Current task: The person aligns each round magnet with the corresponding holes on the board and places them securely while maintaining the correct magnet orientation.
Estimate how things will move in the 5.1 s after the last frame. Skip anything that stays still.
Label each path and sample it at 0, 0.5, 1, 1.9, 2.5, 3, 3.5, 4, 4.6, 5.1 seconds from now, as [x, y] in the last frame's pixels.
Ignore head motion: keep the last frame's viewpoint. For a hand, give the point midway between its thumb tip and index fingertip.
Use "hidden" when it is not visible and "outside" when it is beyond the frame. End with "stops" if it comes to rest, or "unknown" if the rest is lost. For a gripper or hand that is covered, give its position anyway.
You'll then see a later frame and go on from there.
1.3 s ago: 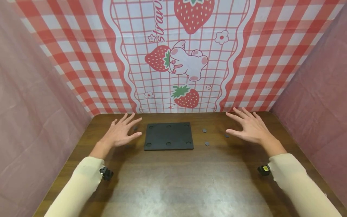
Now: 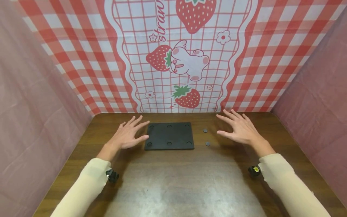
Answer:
right hand: [220, 123] [217, 125] [215, 128] [211, 133] [209, 137] [207, 139] [207, 140] [208, 142] [209, 144] [209, 145]

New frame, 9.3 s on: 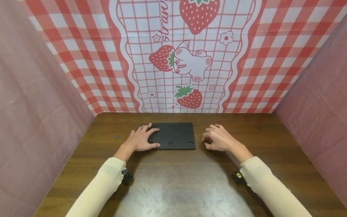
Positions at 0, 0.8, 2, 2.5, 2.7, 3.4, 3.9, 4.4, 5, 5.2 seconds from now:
round gray magnet: [204, 142] [201, 143] [195, 142] [192, 143] stops
right hand: [207, 144] [204, 143] [198, 143] [195, 143] [194, 144] [193, 144] [192, 144] [193, 144] stops

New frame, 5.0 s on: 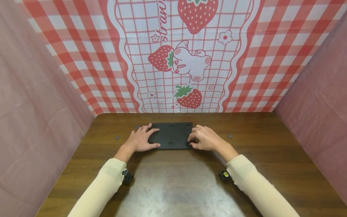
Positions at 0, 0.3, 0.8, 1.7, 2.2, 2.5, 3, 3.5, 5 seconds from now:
right hand: [193, 143] [195, 142] [199, 141] [207, 140] [211, 139] [214, 139] [218, 138] [221, 138] [229, 136]

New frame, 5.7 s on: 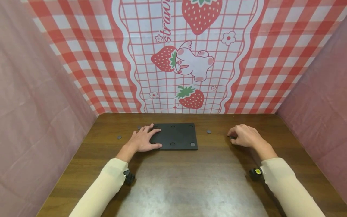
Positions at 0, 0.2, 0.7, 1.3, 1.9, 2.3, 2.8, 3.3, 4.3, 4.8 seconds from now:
round gray magnet: [232, 137] [232, 137] [232, 137] [231, 137] [230, 138] [230, 138] [230, 136] [228, 136] [220, 136] [216, 136]
right hand: [232, 139] [233, 138] [233, 138] [233, 139] [232, 139] [232, 138] [231, 137] [230, 137] [222, 136] [219, 136]

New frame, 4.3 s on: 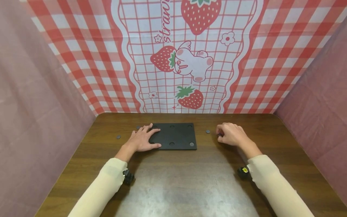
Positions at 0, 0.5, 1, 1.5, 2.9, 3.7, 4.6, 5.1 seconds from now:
round gray magnet: [219, 136] [215, 136] [213, 135] [208, 135] [197, 136] [190, 139] [182, 140] [179, 140]
right hand: [221, 136] [218, 136] [216, 136] [211, 135] [200, 138] [193, 139] [187, 140] [183, 141]

